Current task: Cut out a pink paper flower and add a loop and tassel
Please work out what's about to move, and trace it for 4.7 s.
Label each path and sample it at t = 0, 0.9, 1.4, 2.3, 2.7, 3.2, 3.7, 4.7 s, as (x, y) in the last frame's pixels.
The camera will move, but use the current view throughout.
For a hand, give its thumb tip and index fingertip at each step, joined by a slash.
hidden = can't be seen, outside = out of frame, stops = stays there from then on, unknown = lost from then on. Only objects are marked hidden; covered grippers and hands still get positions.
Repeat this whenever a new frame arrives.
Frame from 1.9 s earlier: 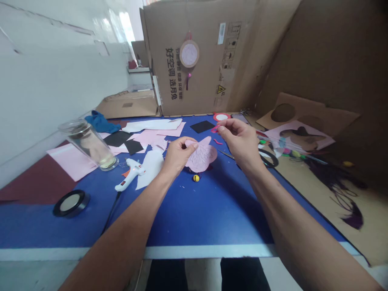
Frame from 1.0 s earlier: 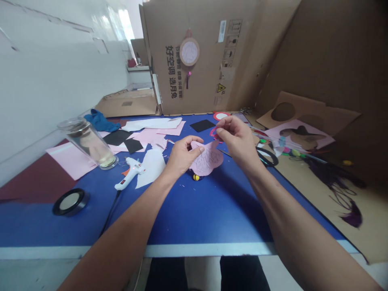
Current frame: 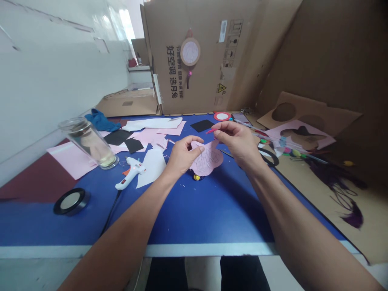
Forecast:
pink paper flower with bell and tassel: (206, 159) (206, 160) (205, 162) (206, 161) (206, 161) (206, 161) (204, 158) (200, 116)
bright pink loop: (210, 131) (208, 139) (204, 141) (204, 141) (204, 141) (205, 140) (202, 138) (206, 101)
left hand: (203, 149)/(204, 143) (204, 148)/(204, 142) (204, 148)/(204, 144) (206, 148)/(202, 144) (206, 148)/(202, 144) (207, 147)/(203, 146) (203, 145)/(199, 146) (183, 137)/(181, 136)
right hand: (213, 133)/(212, 130) (212, 135)/(203, 136) (210, 139)/(199, 142) (203, 143)/(201, 136) (204, 142)/(202, 136) (205, 141)/(203, 134) (206, 142)/(203, 135) (205, 107)/(206, 109)

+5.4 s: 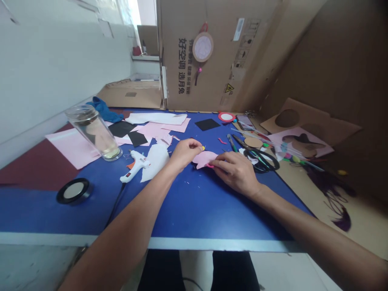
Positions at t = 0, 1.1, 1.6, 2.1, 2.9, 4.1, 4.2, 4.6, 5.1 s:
pink paper flower with bell and tassel: (205, 158) (216, 163) stops
bright pink loop: (210, 166) (215, 175) (212, 175) (215, 176) stops
left hand: (203, 149)/(203, 149) (204, 165)/(209, 167) (205, 167)/(209, 169) (204, 167)/(210, 169) (207, 169)/(210, 170) (208, 168)/(209, 171) (208, 168)/(210, 171) (208, 168)/(209, 170) (207, 163)/(210, 167)
right hand: (214, 166)/(209, 165) (225, 159)/(216, 159) (216, 173)/(215, 173) (218, 176)/(218, 177) (219, 170)/(220, 174) (220, 174)/(222, 177) (220, 174)/(222, 177) (219, 171)/(220, 175) (223, 170)/(222, 175)

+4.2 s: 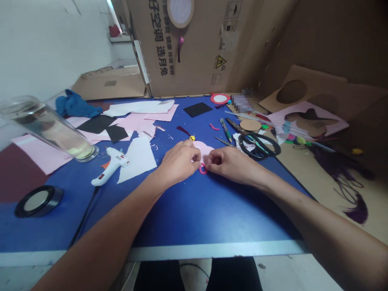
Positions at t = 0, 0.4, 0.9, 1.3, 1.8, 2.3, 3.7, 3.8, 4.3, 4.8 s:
white hot glue gun: (112, 165) (112, 165) (112, 165) (112, 165) (111, 164) (108, 163) (238, 122) (238, 123) (234, 151) (231, 163)
left hand: (196, 161)/(198, 165) (196, 161)/(198, 164) (193, 156)/(197, 160) (187, 143)/(191, 146) (105, 169)/(103, 169) (103, 174)/(102, 178) (195, 176)/(201, 171) (199, 175)/(203, 172) (195, 182)/(200, 180) (194, 184)/(199, 181)
right hand: (209, 166)/(211, 170) (208, 163)/(209, 169) (211, 162)/(211, 168) (212, 159)/(213, 166) (212, 159)/(213, 165) (212, 156)/(211, 159) (231, 125)/(224, 136) (230, 127)/(224, 137) (227, 156)/(234, 178) (224, 172)/(249, 190)

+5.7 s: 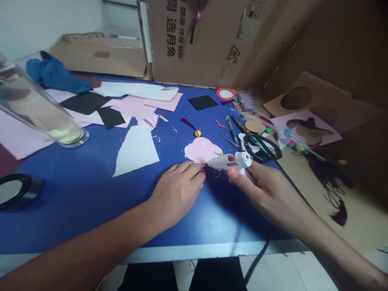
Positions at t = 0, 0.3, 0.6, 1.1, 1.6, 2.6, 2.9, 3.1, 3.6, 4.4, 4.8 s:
white hot glue gun: (232, 162) (233, 162) (233, 162) (233, 160) (234, 161) (235, 160) (237, 161) (237, 161) (253, 163) (126, 157) (98, 157)
left hand: (200, 182)/(203, 180) (200, 180)/(204, 178) (201, 181)/(204, 179) (201, 181)/(204, 179) (201, 181)/(204, 179) (201, 181)/(204, 180) (201, 181)/(203, 179) (202, 181)/(204, 179) (200, 182)/(203, 180) (148, 202)/(145, 197) (109, 185)/(102, 194)
right hand: (228, 173)/(240, 185) (228, 172)/(240, 184) (228, 172)/(243, 184) (229, 169)/(249, 185) (229, 169)/(251, 185) (232, 170)/(256, 185) (233, 171)/(258, 187) (234, 171)/(259, 188) (247, 172)/(259, 194) (113, 176)/(109, 176) (208, 185)/(200, 176)

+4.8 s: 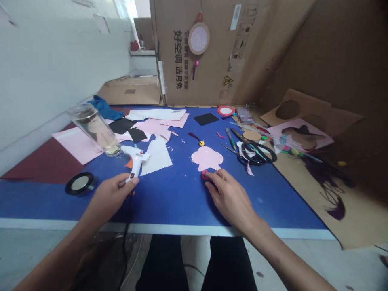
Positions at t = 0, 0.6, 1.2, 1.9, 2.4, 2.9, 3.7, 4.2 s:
bright pink loop: (205, 175) (209, 211) (221, 217) (213, 180) (214, 168) (219, 175) (214, 168) (215, 168)
left hand: (143, 179)/(138, 187) (138, 176)/(134, 183) (135, 177)/(128, 177) (211, 179)/(211, 181) (211, 166)/(212, 168) (199, 159)/(204, 157) (197, 167)/(211, 166) (197, 168)/(212, 167)
right hand: (213, 182)/(207, 176) (208, 234)/(205, 213) (232, 223)/(224, 220) (226, 175)/(223, 174) (225, 173)/(218, 171) (224, 180)/(223, 183) (219, 172)/(218, 176) (219, 172)/(217, 175)

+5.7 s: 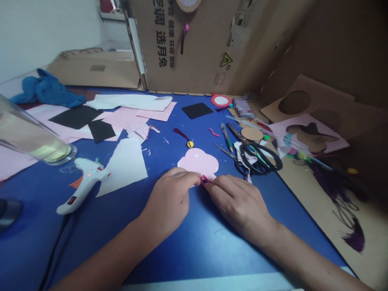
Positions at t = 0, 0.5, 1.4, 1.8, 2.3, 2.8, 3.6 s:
right hand: (211, 189)/(209, 191) (212, 188)/(209, 191) (222, 183)/(207, 176) (220, 182)/(205, 177) (220, 183)/(205, 179) stops

